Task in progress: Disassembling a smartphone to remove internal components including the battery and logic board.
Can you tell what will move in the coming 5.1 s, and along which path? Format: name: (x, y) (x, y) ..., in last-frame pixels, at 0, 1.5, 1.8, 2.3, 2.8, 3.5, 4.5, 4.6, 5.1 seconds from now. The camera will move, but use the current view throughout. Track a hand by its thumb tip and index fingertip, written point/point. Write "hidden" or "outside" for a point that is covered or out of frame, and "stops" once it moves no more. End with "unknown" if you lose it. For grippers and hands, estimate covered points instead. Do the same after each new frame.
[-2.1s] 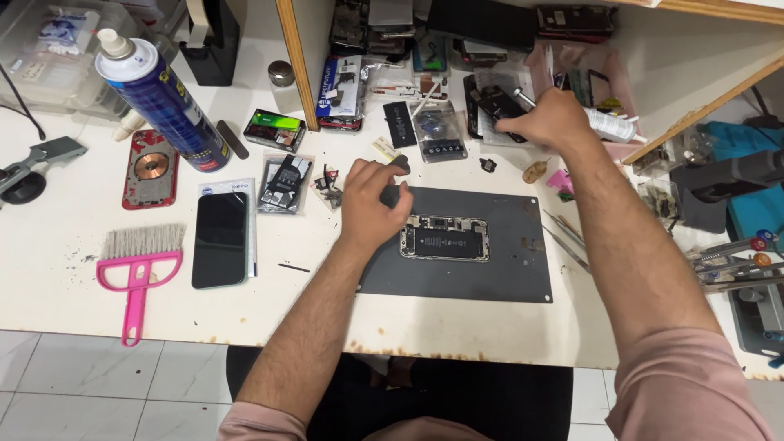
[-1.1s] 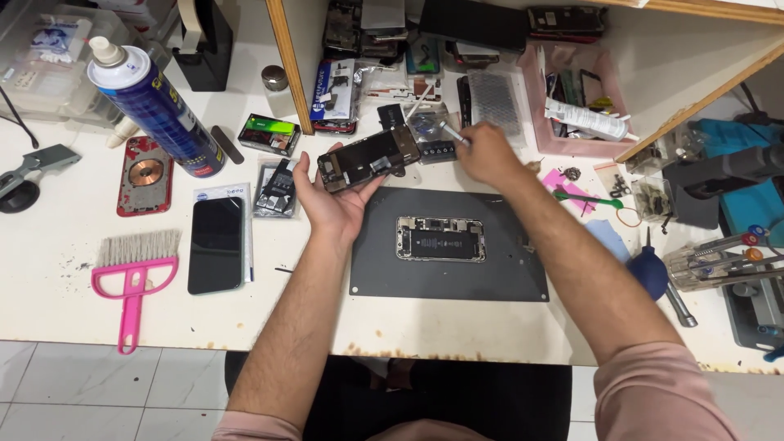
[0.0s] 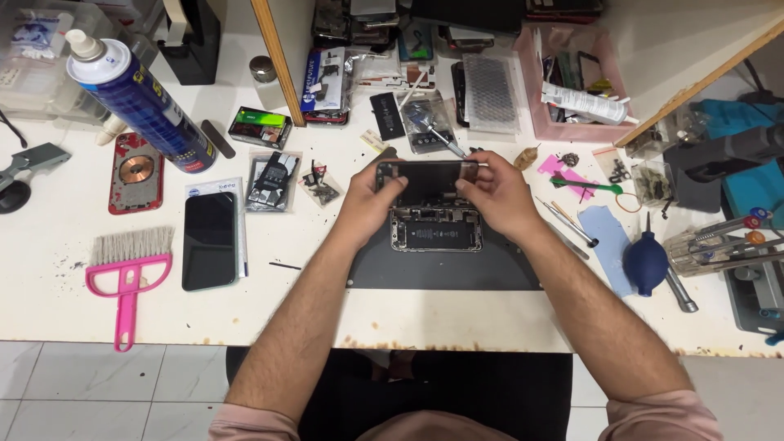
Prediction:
black phone display assembly: (429, 180) (444, 199) stops
left hand: (400, 181)/(403, 163) (418, 205)/(430, 193) stops
right hand: (461, 188)/(463, 161) (473, 207)/(477, 188) (455, 218)/(452, 214) (448, 221)/(440, 214) stops

